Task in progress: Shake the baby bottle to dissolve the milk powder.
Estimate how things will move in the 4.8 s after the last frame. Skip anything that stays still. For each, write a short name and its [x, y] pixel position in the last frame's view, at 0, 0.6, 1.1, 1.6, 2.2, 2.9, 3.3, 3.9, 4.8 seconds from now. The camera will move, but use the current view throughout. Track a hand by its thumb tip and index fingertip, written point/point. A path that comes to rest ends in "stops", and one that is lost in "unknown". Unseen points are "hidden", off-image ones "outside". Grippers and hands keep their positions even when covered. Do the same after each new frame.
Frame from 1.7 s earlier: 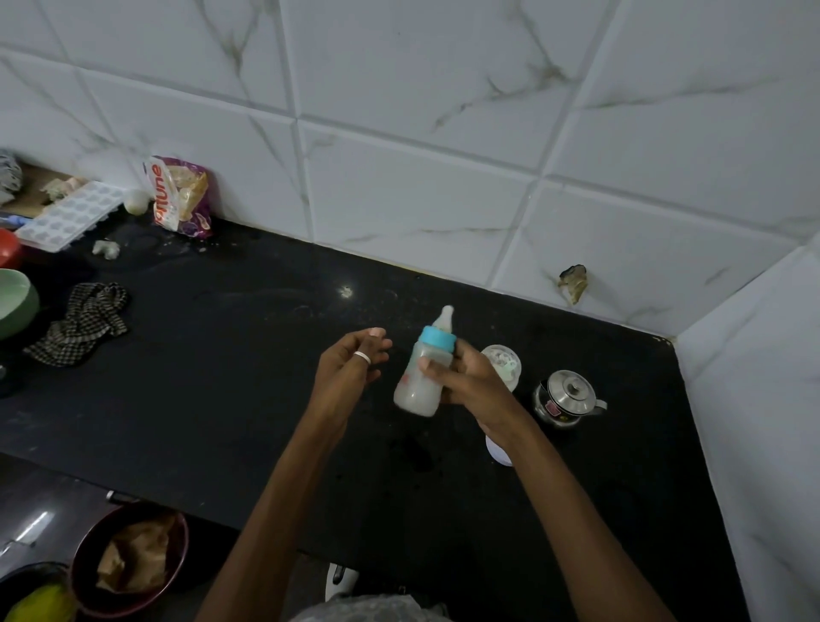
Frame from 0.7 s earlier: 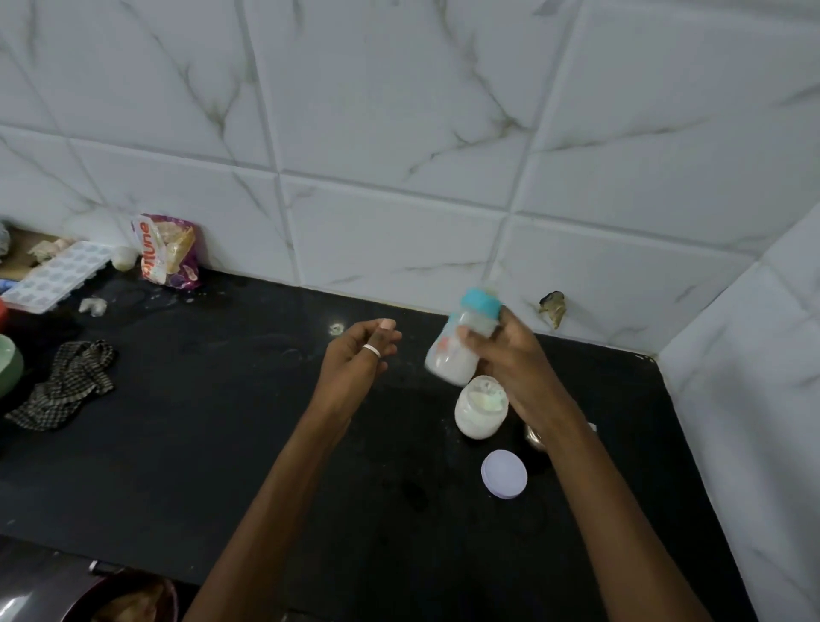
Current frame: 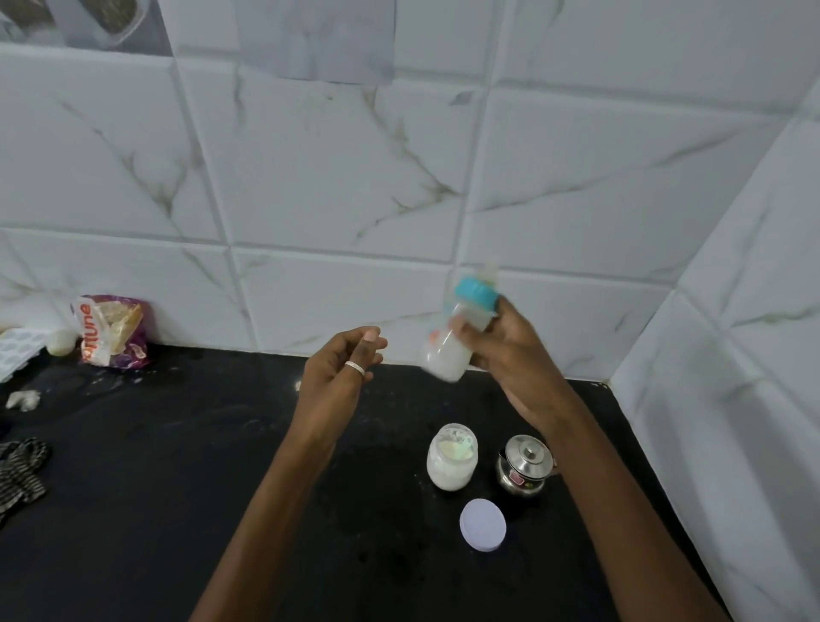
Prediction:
baby bottle with blue collar: [460, 328] [457, 326] [429, 360] [423, 376] [417, 377] [440, 351] [424, 374] [425, 378] [428, 369]
left hand: [368, 333]/[380, 330] [363, 323]/[375, 319] [354, 319]/[365, 315] [347, 312]/[359, 308] [346, 318]/[358, 316] [358, 324]/[370, 322] stops
right hand: [448, 322]/[456, 299] [442, 322]/[453, 299] [425, 353]/[429, 320] [413, 371]/[420, 336] [407, 371]/[415, 340] [428, 339]/[441, 320] [418, 366]/[422, 340] [418, 367]/[423, 343] [425, 353]/[432, 337]

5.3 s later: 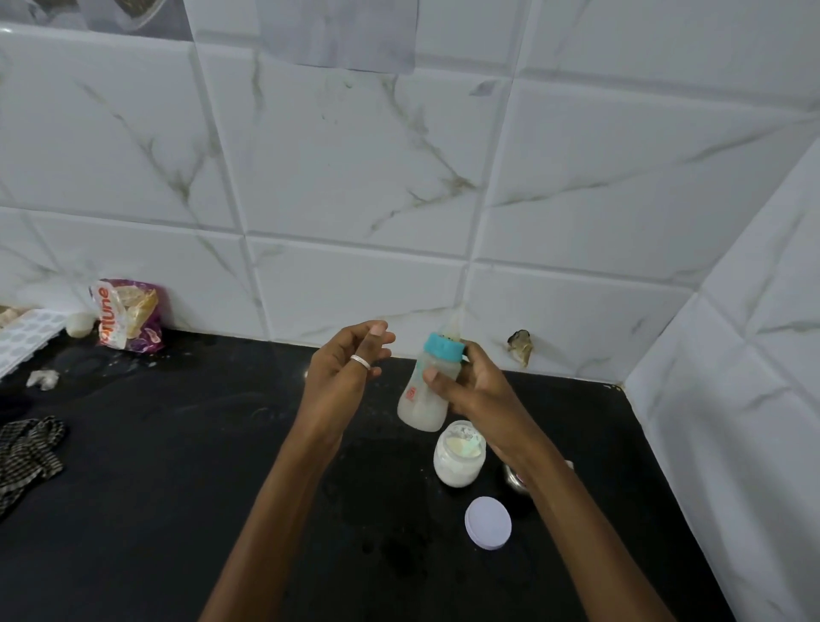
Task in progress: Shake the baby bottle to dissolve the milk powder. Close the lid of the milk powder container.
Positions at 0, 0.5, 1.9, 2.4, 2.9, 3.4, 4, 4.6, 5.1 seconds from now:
baby bottle with blue collar: [430, 381] [417, 397] [387, 447] [386, 455] stops
round pale lavender lid: [487, 523] [487, 523] [487, 523] [487, 523] [483, 521] [479, 522] [477, 526] [501, 524] [512, 503]
left hand: [375, 327]/[386, 323] [382, 366]/[392, 358] [372, 463]/[379, 427] [371, 472]/[360, 438] [401, 530]/[390, 505] [431, 560]/[415, 532] [438, 525]/[418, 492] [481, 489]/[432, 424] [483, 484]/[457, 431]
right hand: [426, 374]/[433, 350] [403, 397]/[418, 358] [381, 459]/[383, 432] [385, 480]/[412, 434] [483, 525]/[484, 491] [487, 544]/[476, 489] [494, 550]/[466, 504] [496, 546]/[495, 489] [502, 519]/[508, 464]

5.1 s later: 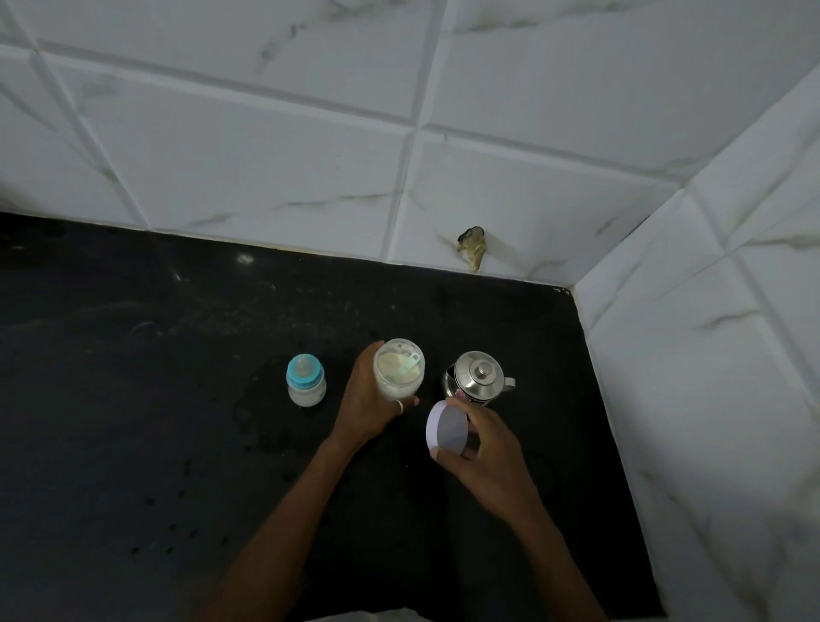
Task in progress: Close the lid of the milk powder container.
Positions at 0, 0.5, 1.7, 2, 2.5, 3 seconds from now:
clear milk powder jar: [398, 371] [413, 351] [420, 346] [424, 355] [420, 346] [431, 365]
round pale lavender lid: [447, 430] [470, 321] [442, 331] [444, 338] [447, 343] [447, 345]
left hand: [418, 408]/[392, 350] [442, 388]/[421, 325] [377, 351]/[353, 336] [458, 396]/[410, 311] [429, 365]/[396, 344] [480, 400]/[425, 310]
right hand: [435, 455]/[446, 397] [459, 353]/[472, 279] [418, 348]/[437, 284] [434, 379]/[398, 294] [444, 382]/[403, 306] [447, 385]/[396, 304]

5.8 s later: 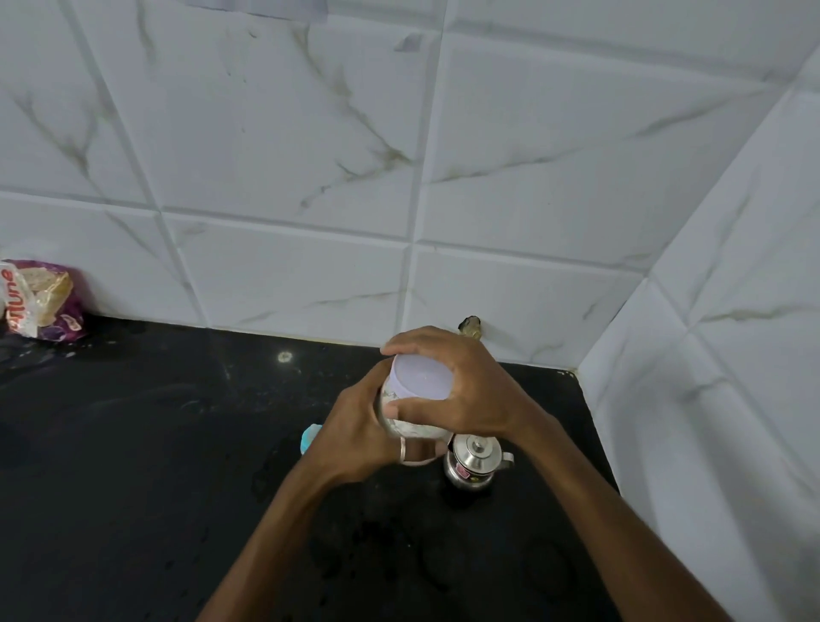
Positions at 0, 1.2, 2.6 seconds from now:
clear milk powder jar: [413, 405] hidden [399, 471]
round pale lavender lid: [422, 378] [415, 362] [401, 454]
left hand: [430, 437]/[419, 367] [417, 415]/[395, 372] [390, 504]/[381, 442]
right hand: [386, 404]/[384, 349] [382, 357]/[415, 336] [382, 488]/[408, 440]

